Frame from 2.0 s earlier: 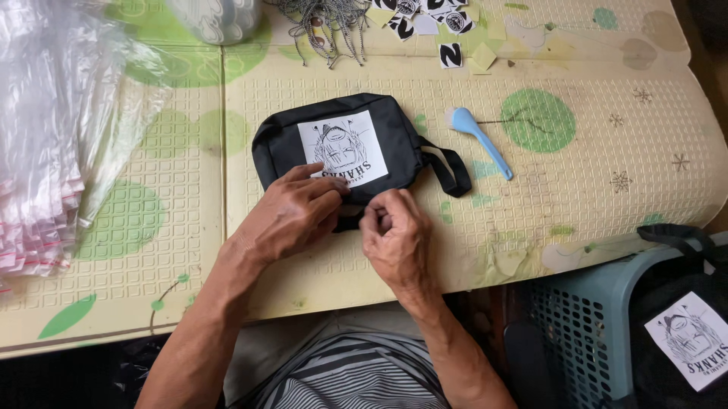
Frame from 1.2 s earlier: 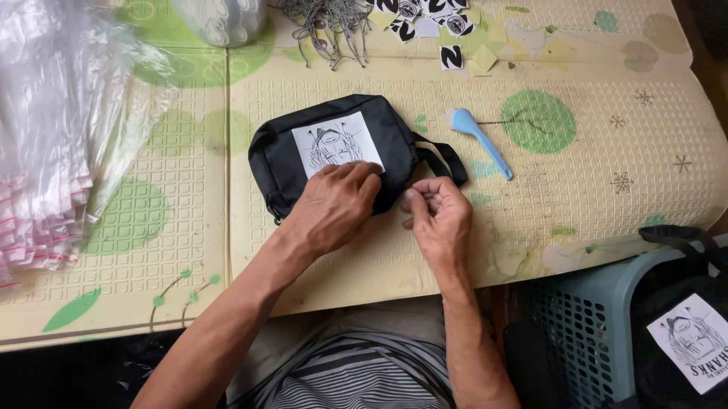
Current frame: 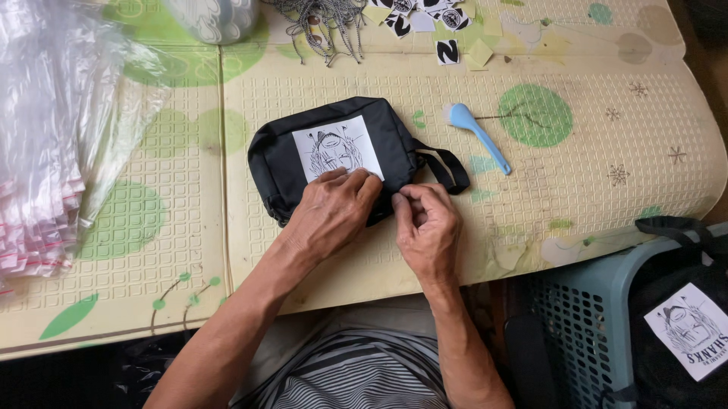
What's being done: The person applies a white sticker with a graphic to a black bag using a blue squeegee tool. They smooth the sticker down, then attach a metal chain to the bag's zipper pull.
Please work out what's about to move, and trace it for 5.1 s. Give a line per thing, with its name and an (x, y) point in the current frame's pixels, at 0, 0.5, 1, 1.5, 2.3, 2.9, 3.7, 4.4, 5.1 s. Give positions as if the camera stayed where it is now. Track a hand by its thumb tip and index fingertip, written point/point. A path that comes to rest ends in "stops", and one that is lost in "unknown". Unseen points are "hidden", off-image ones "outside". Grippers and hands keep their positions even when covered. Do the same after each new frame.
small metal ball chain: hidden hidden hidden hidden hidden hidden outside (366, 76) (357, 83)
left hand: (365, 192)/(370, 189) (365, 190)/(368, 188) (368, 192)/(368, 192) (375, 191)/(373, 189) (383, 191)/(387, 191) (392, 165)/(371, 161) (373, 105)/(361, 113) (364, 66)/(349, 52) (356, 60)/(351, 46)
right hand: (400, 194)/(400, 196) (393, 196)/(396, 200) (404, 198)/(409, 203) (409, 194)/(411, 198) (404, 184)/(406, 185) (374, 25)/(370, 23) outside (363, 63)/(369, 68) (350, 72)/(350, 71)

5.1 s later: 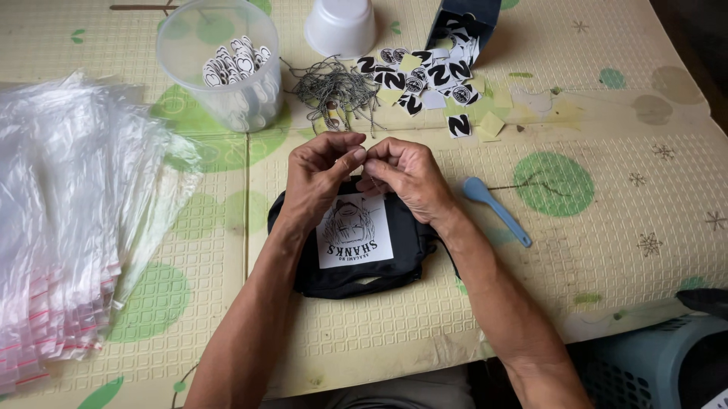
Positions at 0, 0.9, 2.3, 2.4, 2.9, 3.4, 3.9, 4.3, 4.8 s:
small metal ball chain: (369, 170) (378, 178) (363, 160) (364, 160) (368, 161) (364, 163) (374, 168) (450, 274) (433, 287)
left hand: (367, 152)/(363, 138) (365, 156)/(366, 145) (363, 152)/(352, 148) (363, 153)/(353, 150) (367, 159)/(354, 140) (360, 156)/(351, 146) (372, 165)/(365, 154) (422, 267)/(432, 269) (426, 296)/(424, 296)
right hand: (361, 162)/(362, 160) (365, 166)/(366, 167) (356, 163)/(359, 156) (362, 160)/(360, 157) (367, 155)/(364, 160) (359, 163)/(360, 154) (378, 163)/(376, 174) (446, 254)/(442, 256) (436, 291)/(432, 289)

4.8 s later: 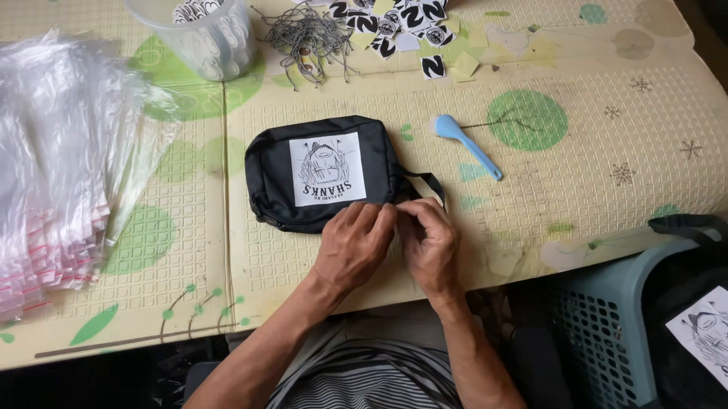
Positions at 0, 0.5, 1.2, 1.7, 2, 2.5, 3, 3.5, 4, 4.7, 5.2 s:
small metal ball chain: (396, 208) (397, 203) (392, 207) (379, 211) (376, 211) (376, 214) (376, 212) (376, 211) (376, 208) (378, 210) (380, 216)
left hand: (390, 216)/(388, 217) (380, 218)/(379, 210) (375, 206)/(364, 191) (372, 205)/(365, 192) (365, 210)/(369, 190) (364, 216)/(374, 196) (365, 212)/(371, 195) (364, 211)/(368, 193) (366, 210)/(368, 200) (368, 204)/(360, 188) (369, 205)/(362, 191)
right hand: (399, 211)/(395, 210) (403, 198)/(399, 201) (401, 202)/(397, 208) (383, 210)/(383, 217) (380, 209)/(380, 215) (379, 211)/(380, 217) (381, 214)/(381, 215) (382, 213)/(384, 217) (379, 213)/(377, 210) (384, 214)/(386, 210) (375, 224)/(380, 201)

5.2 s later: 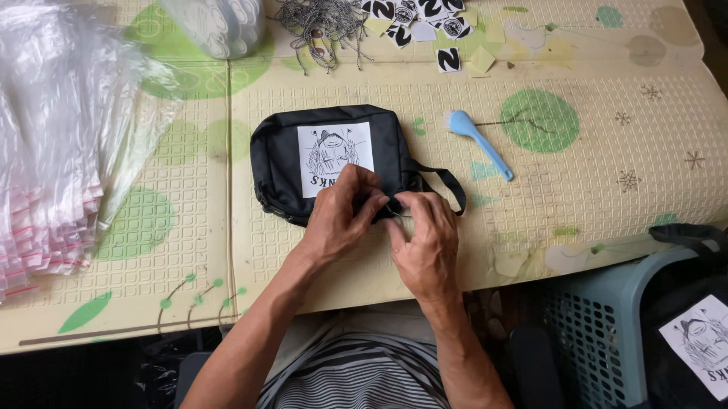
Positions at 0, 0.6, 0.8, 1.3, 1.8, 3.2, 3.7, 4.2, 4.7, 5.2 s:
small metal ball chain: (394, 211) (388, 205) (390, 211) (393, 210) (390, 206) (385, 200) (382, 196) stops
left hand: (383, 200)/(376, 185) (381, 201)/(373, 189) (381, 201)/(374, 190) (381, 203)/(373, 190) (380, 201)/(373, 190) (378, 196)/(371, 182) (374, 194)/(370, 187) (263, 22)/(270, 20) outside outside
right hand: (388, 220)/(395, 196) (398, 215)/(390, 210) (392, 220)/(395, 209) (398, 219)/(392, 209) (406, 213)/(392, 210) (387, 198)/(386, 200) stops

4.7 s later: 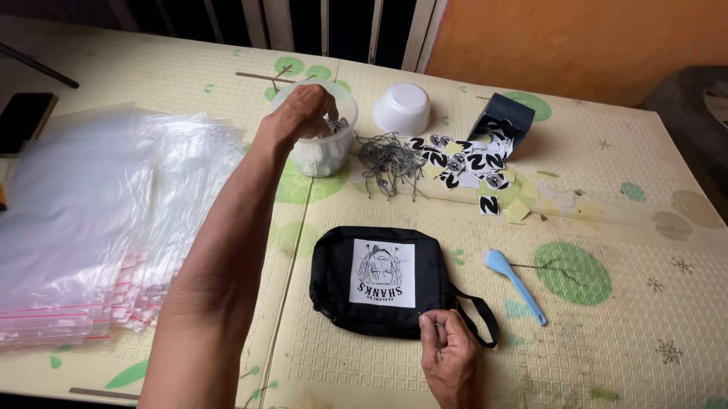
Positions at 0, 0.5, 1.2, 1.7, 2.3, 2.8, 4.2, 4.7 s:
small white printed tags: hidden hidden (415, 275) (424, 296) (433, 307) (434, 309) (423, 290) (419, 302)
left hand: (327, 135)/(335, 122) (324, 117)/(326, 114) (401, 277)/(415, 272) (423, 300)/(428, 295) (424, 313)/(429, 310) (422, 318)/(431, 314) (425, 314)/(415, 311) (409, 306)/(421, 297)

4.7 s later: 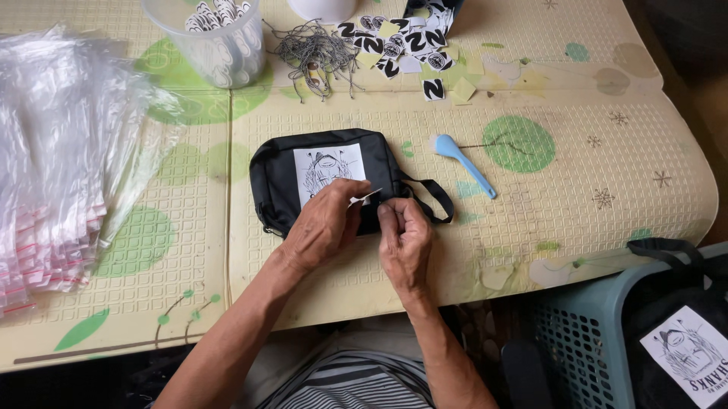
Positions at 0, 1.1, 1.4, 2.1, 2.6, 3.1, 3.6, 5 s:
small metal ball chain: (381, 204) (382, 203) (380, 203) (381, 204) (384, 206) (382, 207) (382, 208) (392, 227)
small white printed tags: (366, 197) (375, 207) (375, 212) (373, 209) (373, 228) (374, 202) (374, 199) (379, 205)
left hand: (357, 203)/(367, 190) (370, 225)/(366, 220) (378, 230)/(365, 218) (368, 204)/(369, 174) (374, 208)/(372, 211) (375, 213)/(364, 217) (369, 216)/(370, 217) (378, 226)/(381, 221)
right hand: (386, 206)/(381, 213) (388, 207)/(381, 211) (388, 209)/(380, 211) (387, 210)/(382, 214) (383, 213)/(379, 211) (383, 216)/(380, 218) (379, 214)/(377, 219) (406, 232)/(401, 224)

